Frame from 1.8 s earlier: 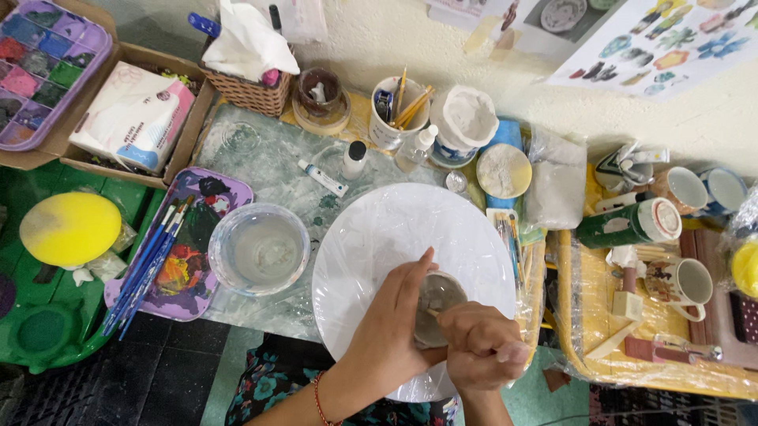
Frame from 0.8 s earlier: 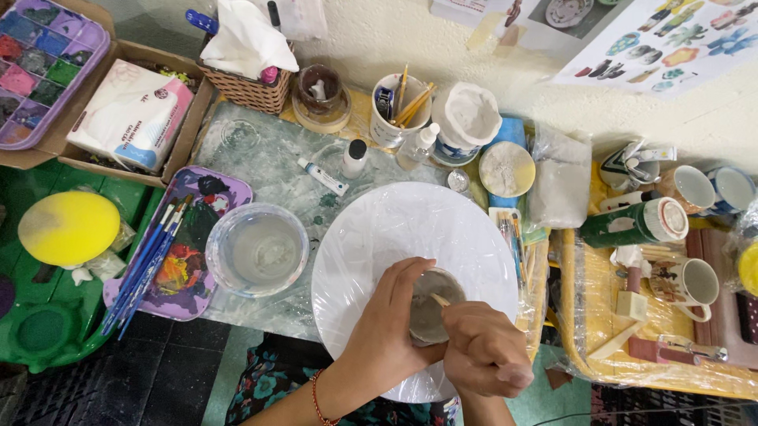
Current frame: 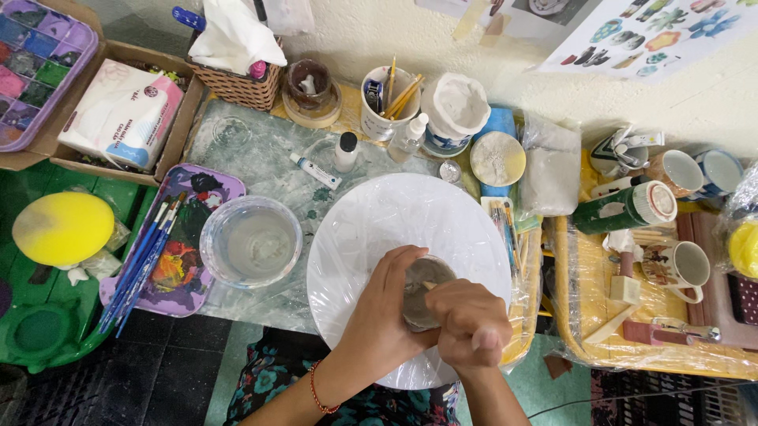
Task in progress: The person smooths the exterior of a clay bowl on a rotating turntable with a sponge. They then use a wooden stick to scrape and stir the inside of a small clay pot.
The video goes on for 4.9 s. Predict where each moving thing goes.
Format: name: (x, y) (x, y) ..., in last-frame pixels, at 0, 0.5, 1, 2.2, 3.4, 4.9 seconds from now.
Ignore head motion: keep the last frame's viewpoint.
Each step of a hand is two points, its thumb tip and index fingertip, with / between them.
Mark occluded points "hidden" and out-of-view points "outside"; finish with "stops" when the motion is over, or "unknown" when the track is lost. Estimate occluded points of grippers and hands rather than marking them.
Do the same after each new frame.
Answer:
flat wooden stick: (432, 286) (434, 287) (425, 292) (417, 291) (425, 291) (440, 295)
right hand: (493, 326)/(472, 333) (526, 301)/(482, 317) (532, 337)/(489, 336) (493, 283)/(476, 308) (521, 352)/(471, 347) (546, 282)/(501, 305)

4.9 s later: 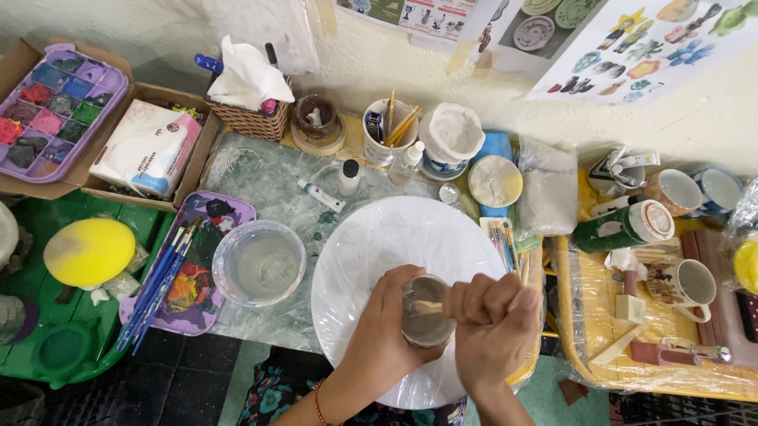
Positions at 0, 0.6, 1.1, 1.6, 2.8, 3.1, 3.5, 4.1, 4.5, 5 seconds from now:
flat wooden stick: (435, 308) (420, 308) (423, 307) (409, 302) (422, 306) (443, 302) (444, 306) (436, 299) (429, 304) (441, 300)
right hand: (533, 292)/(495, 317) (504, 343)/(469, 348) (518, 341)/(482, 347) (481, 328)/(458, 342) (508, 322)/(492, 333) (538, 337)/(515, 343) (511, 336)/(507, 345) (487, 332)/(490, 341) (472, 325)/(476, 341) (532, 300)/(503, 323)

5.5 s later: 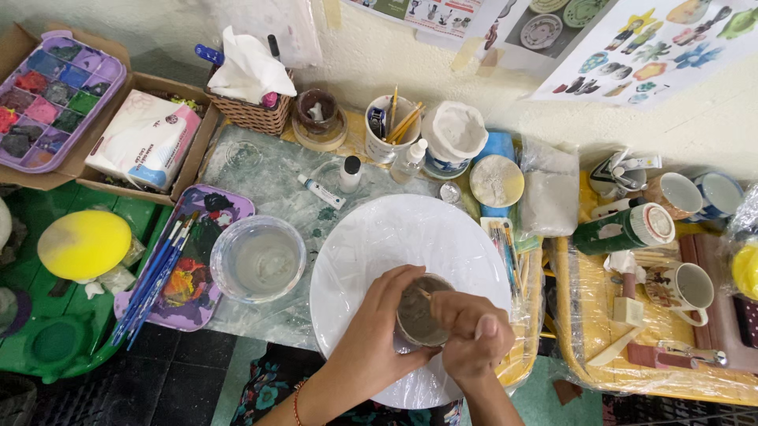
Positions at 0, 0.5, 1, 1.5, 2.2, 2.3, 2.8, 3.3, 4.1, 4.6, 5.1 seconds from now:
flat wooden stick: (429, 296) (440, 293) (435, 291) (434, 297) (432, 317) (428, 315) (433, 317) (422, 309) (414, 309) (426, 306) (427, 298)
right hand: (503, 318)/(477, 337) (519, 330)/(494, 340) (504, 328)/(488, 342) (517, 330)/(497, 340) (515, 329)/(494, 352) (501, 333)/(488, 354) (502, 345)/(487, 365) (475, 330)/(477, 349) (477, 324)/(470, 347) (514, 336)/(495, 349) (497, 340)/(474, 350)

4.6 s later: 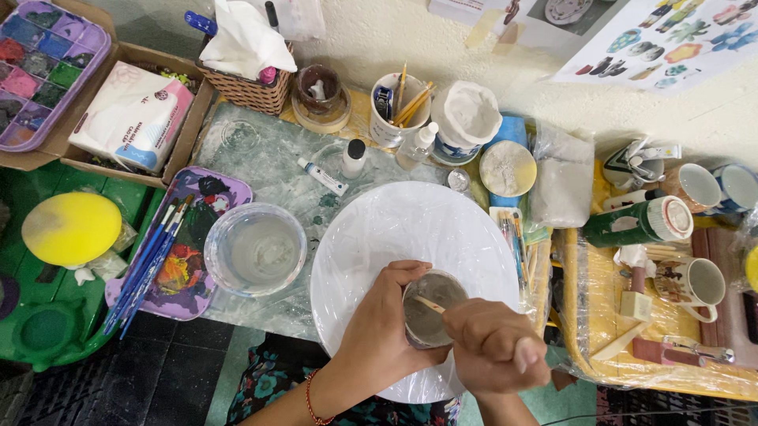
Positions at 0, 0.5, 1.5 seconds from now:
right hand: (529, 345)/(505, 354) (512, 352)/(484, 355) (514, 366)/(500, 364)

